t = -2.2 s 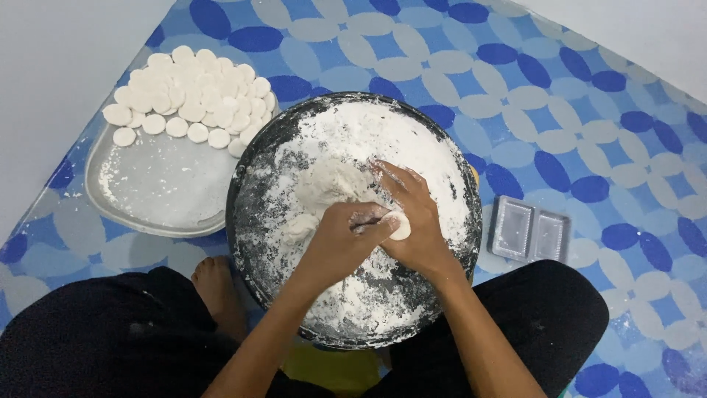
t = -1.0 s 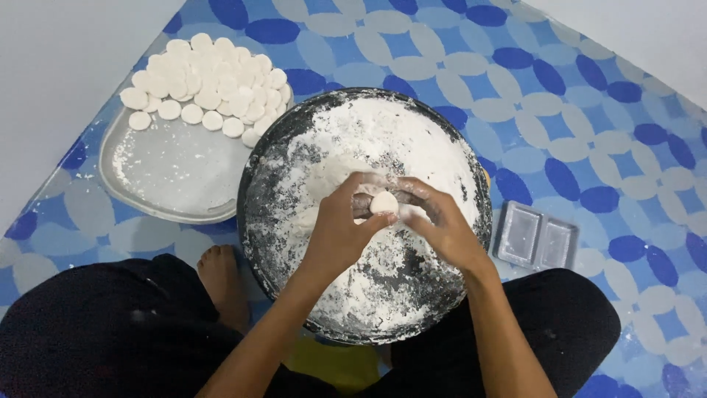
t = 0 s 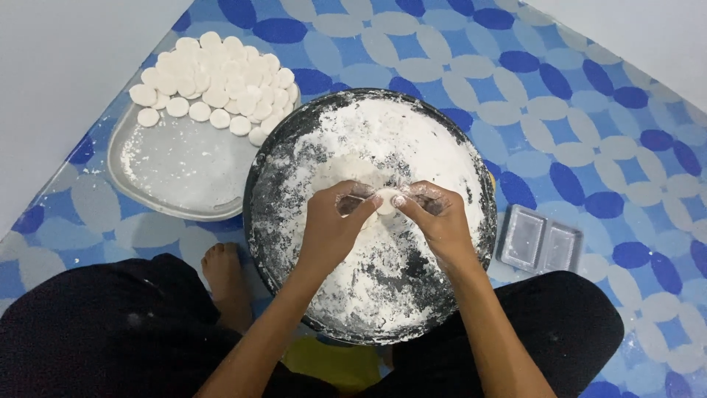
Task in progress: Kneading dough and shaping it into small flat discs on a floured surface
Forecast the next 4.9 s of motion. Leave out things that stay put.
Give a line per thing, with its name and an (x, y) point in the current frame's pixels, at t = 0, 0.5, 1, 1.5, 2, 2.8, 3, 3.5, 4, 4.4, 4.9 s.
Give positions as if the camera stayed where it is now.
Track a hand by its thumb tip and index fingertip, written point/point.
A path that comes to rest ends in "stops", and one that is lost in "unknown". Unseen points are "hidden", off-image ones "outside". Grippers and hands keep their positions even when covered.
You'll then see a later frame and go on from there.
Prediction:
small white dough disc: (388, 200) (387, 195) (384, 203) (446, 198) hidden hidden hidden hidden hidden hidden (439, 168)
left hand: (380, 201)/(375, 198) (378, 199)/(374, 192) (374, 201)/(372, 196) (355, 220)/(353, 205) (397, 339)/(391, 284) (420, 381)/(407, 317) stops
right hand: (397, 202)/(397, 197) (398, 202)/(399, 188) (392, 207)/(387, 197) (440, 206)/(444, 189) (421, 191)/(436, 167) (418, 194)/(432, 164) (417, 194)/(435, 165) (415, 196)/(435, 165) (413, 187)/(431, 153) (411, 188)/(432, 162) (456, 182)/(440, 164)

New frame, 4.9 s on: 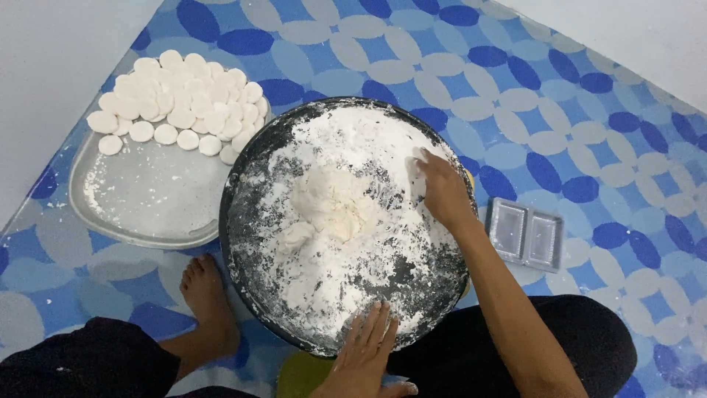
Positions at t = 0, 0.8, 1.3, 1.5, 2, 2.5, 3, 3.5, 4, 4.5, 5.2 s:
right hand: (435, 181)/(417, 163) (411, 182)/(420, 159) (415, 179)/(417, 160) (413, 178)/(418, 159) (407, 176)/(412, 159) (417, 178)/(414, 156) (412, 179)/(417, 161) stops

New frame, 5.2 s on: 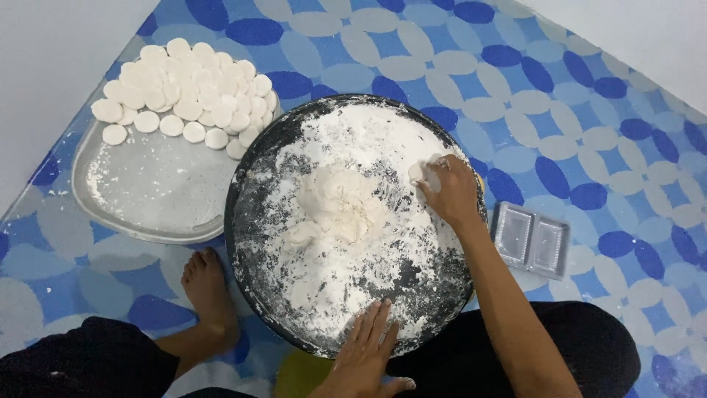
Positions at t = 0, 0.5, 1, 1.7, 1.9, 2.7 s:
small white dough disc: (419, 172) (419, 172) (418, 170) (416, 165) (415, 165) (403, 167)
right hand: (419, 182)/(428, 161) (420, 181)/(427, 167) (404, 187)/(419, 163) (406, 188)/(423, 163) (400, 187)/(418, 159) (405, 181)/(410, 168)

